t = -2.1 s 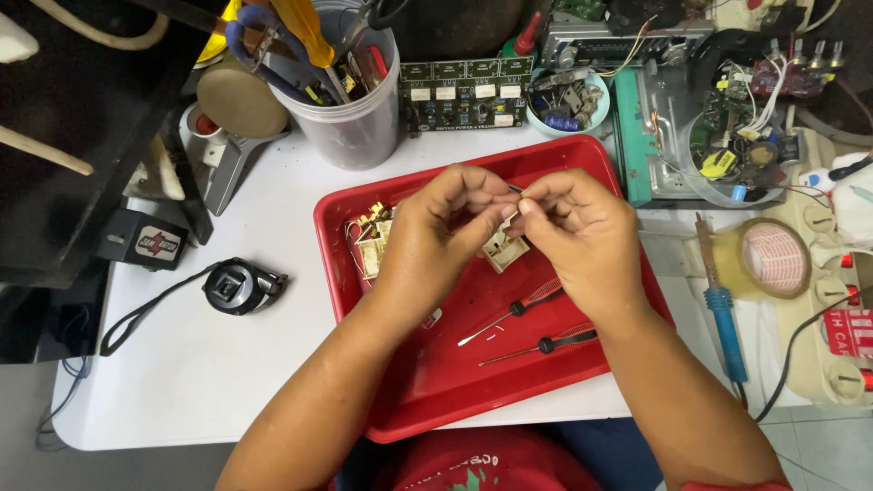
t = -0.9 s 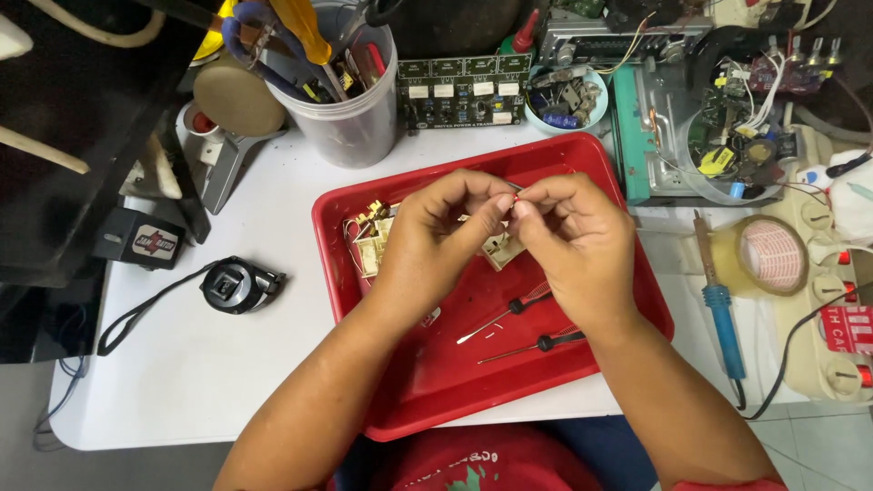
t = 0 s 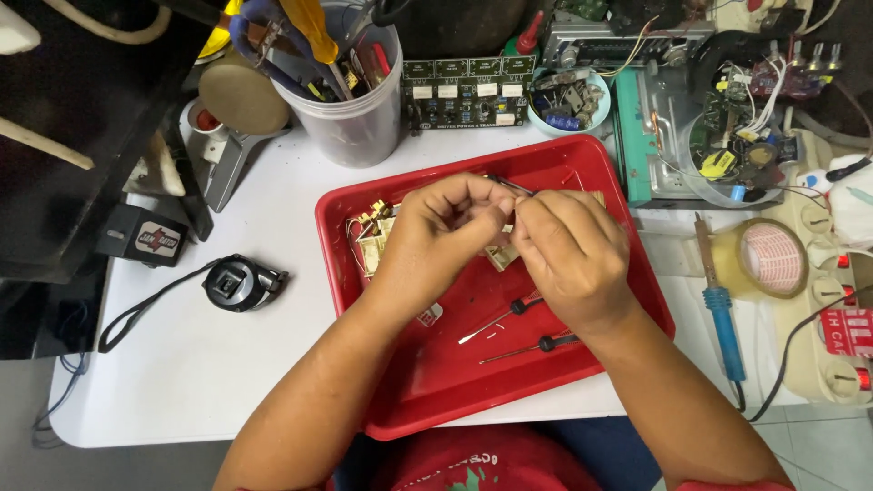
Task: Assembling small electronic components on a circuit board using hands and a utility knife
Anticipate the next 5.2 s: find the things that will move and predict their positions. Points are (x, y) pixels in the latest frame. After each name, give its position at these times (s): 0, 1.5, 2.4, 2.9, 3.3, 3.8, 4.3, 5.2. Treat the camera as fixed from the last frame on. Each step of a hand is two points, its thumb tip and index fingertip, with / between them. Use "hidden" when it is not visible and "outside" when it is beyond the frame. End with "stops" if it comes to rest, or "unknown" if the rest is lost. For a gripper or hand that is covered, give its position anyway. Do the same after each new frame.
small red and white tape strip: (514, 200) (522, 208) (538, 211) (540, 189) (532, 189) (522, 195) (515, 199) (528, 228)
left hand: (515, 207)/(522, 203) (524, 212)/(507, 201) (526, 241)/(507, 255) (539, 184)/(552, 173) (535, 203)/(535, 197) (520, 205)/(527, 197) (508, 206)/(518, 200) (525, 240)/(540, 232)
right hand: (527, 196)/(517, 205) (527, 216)/(520, 204) (562, 192)/(558, 194) (544, 198)/(540, 200) (543, 190)/(538, 192) (534, 191)/(531, 194) (524, 193)/(519, 194) (533, 241)/(526, 214)

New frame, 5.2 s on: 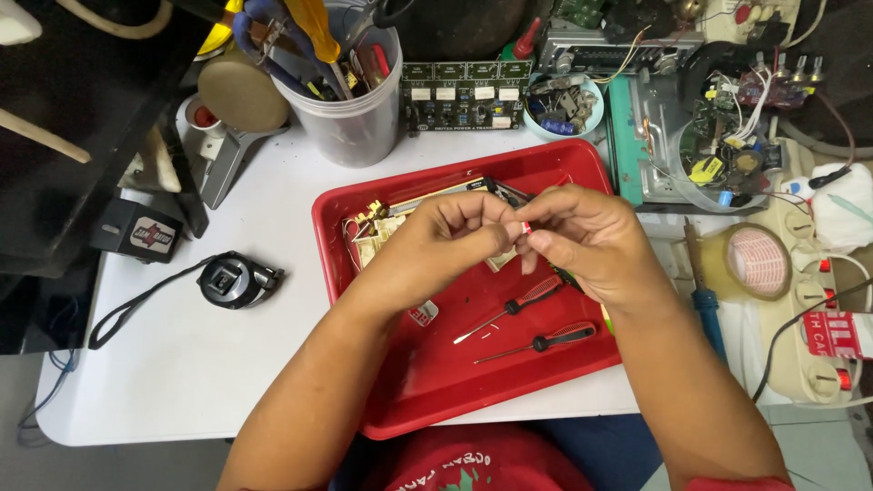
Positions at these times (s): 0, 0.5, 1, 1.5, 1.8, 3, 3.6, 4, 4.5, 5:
small red and white tape strip: (524, 228) (526, 224) (520, 224) (522, 212) (522, 213) (516, 211) (515, 206) (518, 203) (509, 212) (516, 211)
left hand: (521, 239)/(535, 232) (517, 233)/(529, 225) (517, 233)/(526, 226) (524, 219)/(533, 211) (519, 221)/(527, 215) (512, 221)/(520, 218) (514, 214)/(522, 206) (522, 213)/(527, 204) (513, 220)/(519, 218) (514, 219)/(526, 214)
right hand: (528, 240)/(522, 214) (525, 235)/(524, 214) (526, 222)/(513, 215) (535, 223)/(530, 211) (531, 214)/(528, 206) (519, 213)/(516, 216) (525, 205)/(525, 200) (529, 207)/(525, 204) (513, 210)/(512, 215) (512, 216)/(517, 219)

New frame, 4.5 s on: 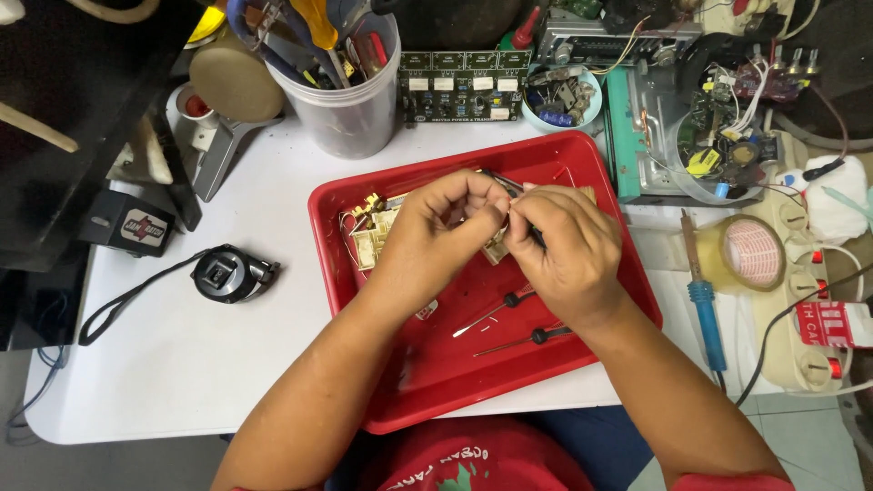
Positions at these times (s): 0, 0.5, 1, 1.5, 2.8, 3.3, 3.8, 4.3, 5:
small red and white tape strip: (510, 203) (517, 203) (510, 198) (513, 190) (514, 194) (518, 195) (525, 193) (519, 196) (515, 200)
left hand: (515, 211)/(520, 209) (516, 210)/(527, 205) (504, 201)/(511, 197) (510, 194)/(517, 184) (508, 193)/(500, 188) (518, 202)/(519, 190) (522, 208)/(528, 190) stops
right hand: (514, 202)/(513, 207) (514, 207)/(518, 210) (520, 205)/(521, 193) (520, 197)/(517, 188) (530, 194)/(513, 185) (531, 189)/(528, 191) (539, 185)/(541, 189) (521, 189)/(519, 193) (521, 193)/(527, 188)

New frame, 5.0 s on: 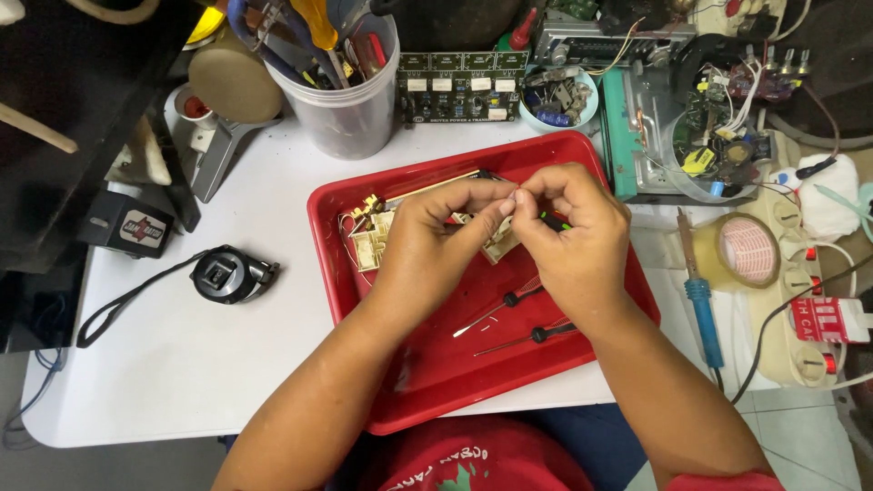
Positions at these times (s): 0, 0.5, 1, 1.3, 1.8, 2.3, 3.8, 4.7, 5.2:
left hand: (517, 205)/(523, 184) (510, 203)/(516, 187) (511, 203)/(519, 182) (506, 198)/(506, 185) (514, 207)/(516, 195) (508, 203)/(515, 193) (519, 210)/(519, 201) (507, 201)/(510, 201) (508, 189)/(511, 189)
right hand: (519, 191)/(525, 187) (515, 191)/(513, 191) (519, 189)/(520, 182) (520, 194)/(512, 178) (511, 198)/(510, 194) (513, 203)/(506, 202) (523, 199)/(522, 193) (510, 216)/(506, 203) (517, 197)/(508, 185)

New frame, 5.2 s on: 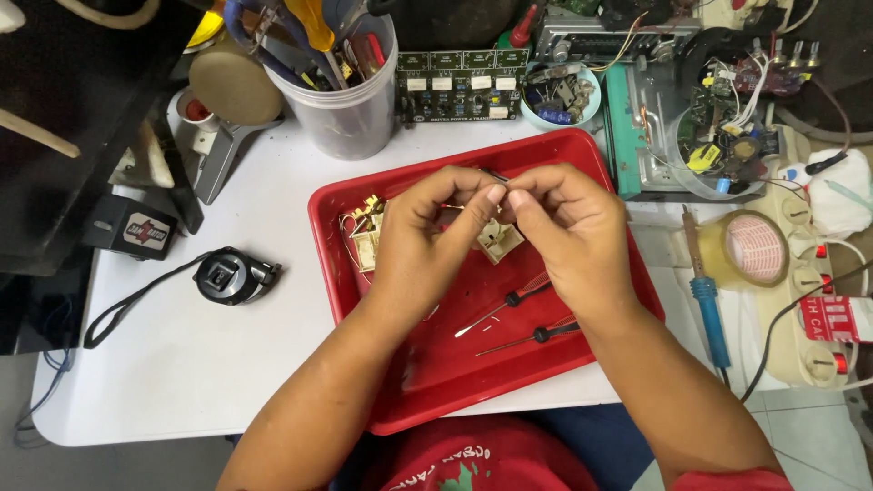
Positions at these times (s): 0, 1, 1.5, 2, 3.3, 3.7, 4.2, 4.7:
left hand: (504, 189)/(507, 190) (506, 198)/(508, 195) (496, 206)/(498, 200) (485, 200)/(493, 200) (488, 185)/(497, 193) (497, 188)/(499, 199) (493, 199)/(495, 197) (477, 194)/(488, 197)
right hand: (515, 197)/(505, 185) (510, 197)/(513, 191) (504, 198)/(507, 197) (509, 194)/(500, 198) (505, 195)/(502, 186) (507, 199)/(509, 199) (507, 193)/(503, 192) (491, 196)/(492, 201)

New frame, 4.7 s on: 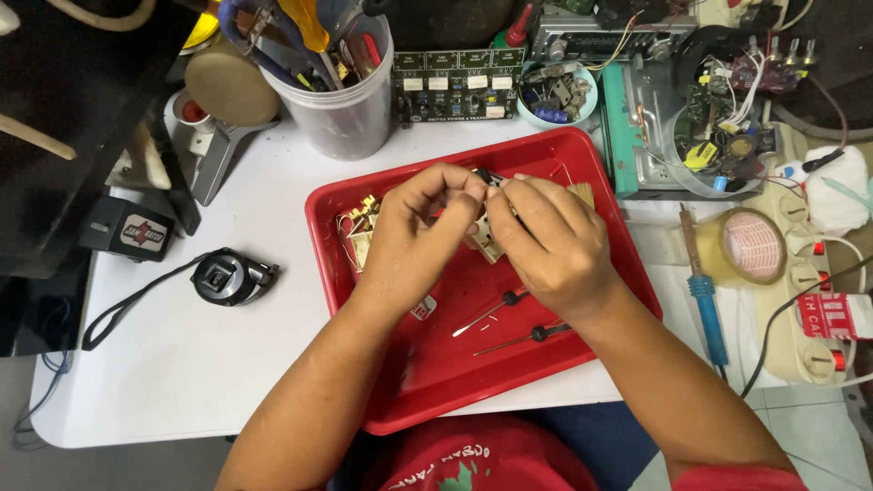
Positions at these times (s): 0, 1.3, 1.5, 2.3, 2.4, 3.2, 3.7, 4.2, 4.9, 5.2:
right hand: (487, 195)/(488, 199) (486, 190)/(485, 192) (487, 193)/(482, 190) (500, 186)/(497, 181) (497, 189)/(496, 185) (491, 188)/(488, 183) (496, 187)/(496, 190) (488, 191)/(481, 184) (488, 194)/(487, 185) (497, 197)/(496, 191)

